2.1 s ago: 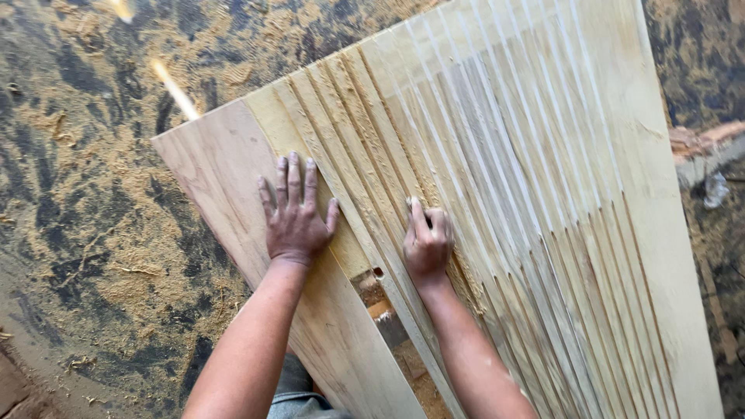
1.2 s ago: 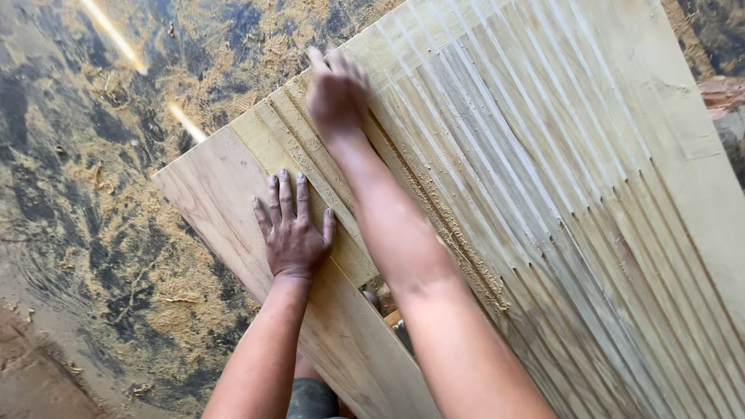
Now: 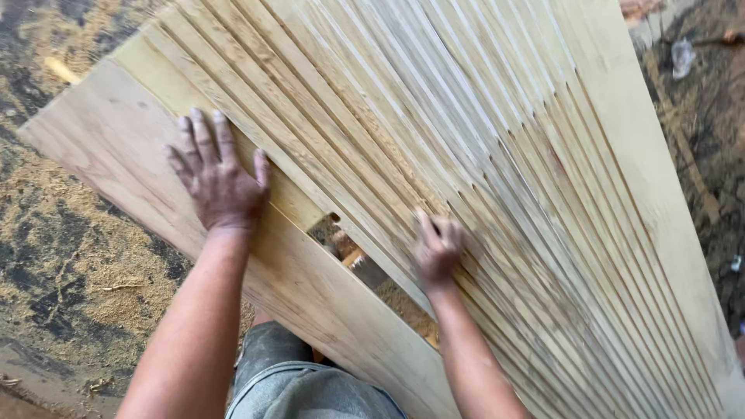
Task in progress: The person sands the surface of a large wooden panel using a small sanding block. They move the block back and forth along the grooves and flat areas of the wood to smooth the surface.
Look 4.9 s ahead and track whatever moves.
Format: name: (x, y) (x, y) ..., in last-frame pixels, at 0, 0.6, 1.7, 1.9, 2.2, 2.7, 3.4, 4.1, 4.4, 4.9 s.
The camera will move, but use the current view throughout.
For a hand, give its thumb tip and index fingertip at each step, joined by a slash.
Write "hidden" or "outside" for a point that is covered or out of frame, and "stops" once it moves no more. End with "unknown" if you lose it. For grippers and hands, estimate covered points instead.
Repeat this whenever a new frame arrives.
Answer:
small sanding block: (433, 222) (464, 259) (461, 271) (497, 308) (479, 286) (486, 295) (479, 285) (472, 275) (475, 277) (511, 323)
left hand: (260, 152)/(216, 118) (284, 157)/(232, 119) (457, 273)/(457, 266) (480, 308)/(496, 306) (473, 285)/(484, 284) (473, 291)/(489, 296) (514, 317)/(531, 317) (469, 273)/(467, 267) (470, 275)/(469, 270) (494, 317)/(504, 312)
right hand: (420, 218)/(413, 207) (456, 262)/(457, 250) (545, 343)/(555, 367) (544, 344)/(554, 367) (541, 343)/(552, 366) (542, 342)/(553, 366) (551, 349)/(559, 372) (543, 344)/(552, 367) (548, 345)/(559, 369) (539, 341)/(552, 364)

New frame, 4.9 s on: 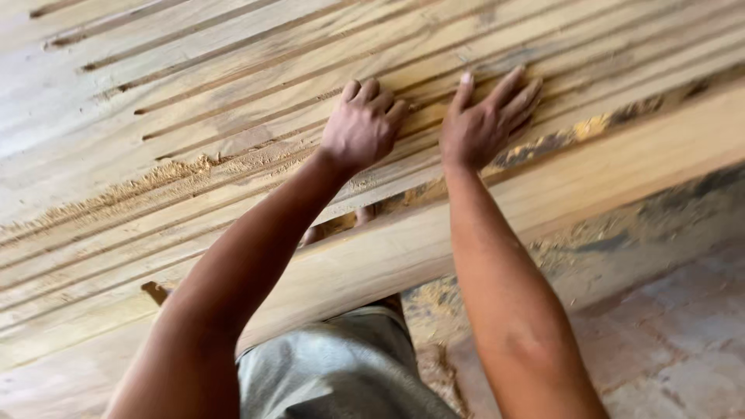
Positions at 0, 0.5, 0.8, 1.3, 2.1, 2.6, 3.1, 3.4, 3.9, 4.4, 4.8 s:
small sanding block: (410, 108) (358, 139) (301, 161) (395, 118) (307, 152) (350, 136) (431, 105) (358, 129) (361, 132) (403, 113) (566, 48)
left hand: (383, 133)/(390, 110) (345, 154)/(350, 139) (300, 167)/(308, 155) (372, 138)/(374, 118) (317, 156)/(306, 145) (348, 142)/(342, 128) (424, 115)/(418, 98) (364, 131)/(354, 134) (371, 128)/(366, 122) (408, 118)/(405, 109) (540, 73)/(546, 51)
right hand: (472, 68)/(529, 59) (474, 75)/(531, 66) (476, 73)/(532, 66) (473, 70)/(531, 61) (475, 72)/(531, 64) (473, 75)/(530, 67) (473, 77)/(530, 68) (482, 77)/(531, 66) (497, 81)/(531, 66) (628, 48)/(663, 38) (642, 40)/(677, 30)

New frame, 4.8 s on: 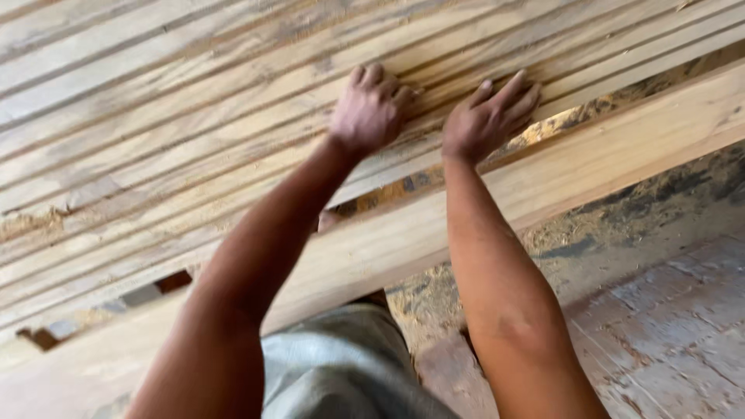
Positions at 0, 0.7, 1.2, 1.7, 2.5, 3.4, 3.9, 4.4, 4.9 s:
small sanding block: (416, 93) (411, 98) (409, 97) (351, 118) (439, 78) (281, 154) (333, 131) (412, 92) (492, 53)
left hand: (395, 116)/(397, 96) (394, 123)/(397, 95) (393, 115)/(393, 92) (348, 122)/(347, 108) (423, 102)/(418, 79) (292, 151)/(286, 137) (335, 131)/(318, 133) (417, 95)/(413, 81) (476, 73)/(469, 64)
right hand: (490, 85)/(525, 76) (495, 82)/(535, 71) (494, 77)/(533, 68) (499, 76)/(537, 66) (495, 77)/(535, 65) (498, 78)/(538, 66) (496, 79)/(536, 68) stops

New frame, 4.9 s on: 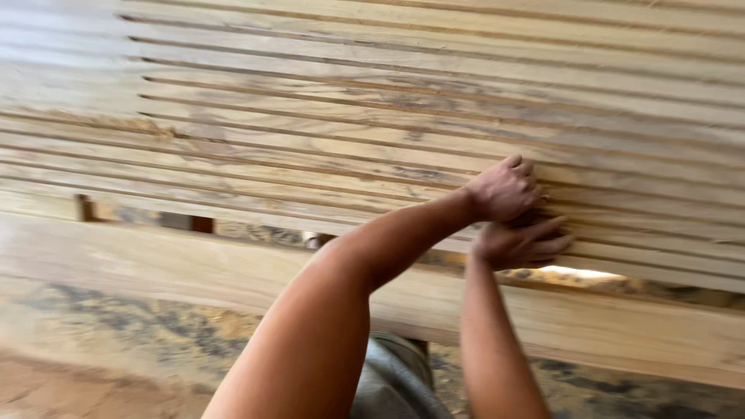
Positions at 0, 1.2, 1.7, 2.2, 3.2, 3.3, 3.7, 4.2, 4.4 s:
small sanding block: (541, 193) (402, 171) (228, 142) (251, 151) (206, 149) (220, 157) (198, 144) (48, 118) (105, 131)
left hand: (522, 201)/(520, 191) (115, 149)/(92, 151) (102, 145)/(76, 146) (94, 144)/(73, 146) (112, 151)/(76, 146) (113, 151)/(77, 147) (113, 157)/(73, 145) outside outside
right hand: (524, 209)/(567, 220) (407, 174)/(408, 164) (242, 142)/(243, 140) (255, 147)/(255, 145) (203, 146)/(204, 143) (217, 151)/(219, 148) (199, 141)/(200, 138) (66, 119)/(66, 116) (106, 129)/(105, 126)

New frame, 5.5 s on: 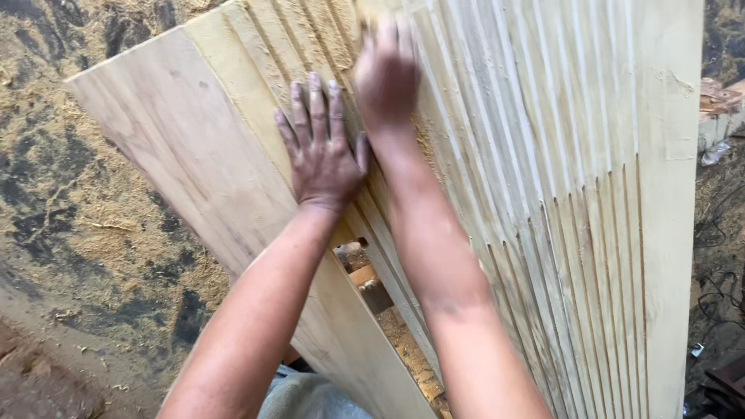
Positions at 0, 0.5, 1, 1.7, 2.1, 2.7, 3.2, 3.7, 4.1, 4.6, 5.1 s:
small sanding block: (365, 28) (415, 167) (381, 87) (371, 73) (369, 75) (372, 67) (375, 65) (379, 87) (350, 29) (361, 47) outside
left hand: (359, 136)/(327, 88) (323, 64)/(273, 7) (305, 26)/outside (305, 26)/outside (305, 31)/outside (303, 33)/outside (303, 32)/outside (303, 32)/outside (300, 29)/outside (300, 30)/outside (303, 30)/outside
right hand: (376, 52)/(384, 39) (411, 159)/(415, 161) (381, 82)/(384, 89) (372, 66)/(371, 68) (368, 62)/(369, 63) (367, 54)/(370, 59) (373, 53)/(374, 56) (378, 78)/(379, 82) (361, 45)/(355, 23) (372, 62)/(368, 53) outside

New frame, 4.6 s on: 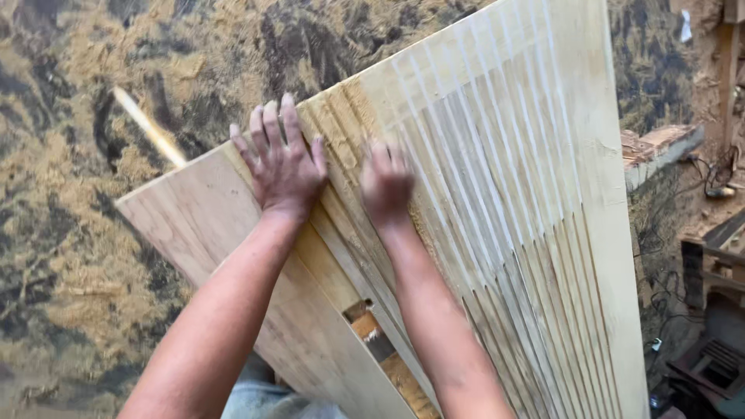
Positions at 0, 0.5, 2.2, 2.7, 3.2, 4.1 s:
small sanding block: (369, 147) (344, 85) (470, 347) hidden hidden (476, 369)
left hand: (320, 140)/(284, 96) (324, 140)/(289, 100) (403, 198)/(394, 162) outside (560, 418)/(570, 416) (472, 371)/(475, 360)
right hand: (378, 158)/(375, 151) (352, 100)/(356, 99) (471, 351)/(475, 352) (491, 406)/(505, 410) (492, 411)/(508, 416) (495, 410)/(512, 414)

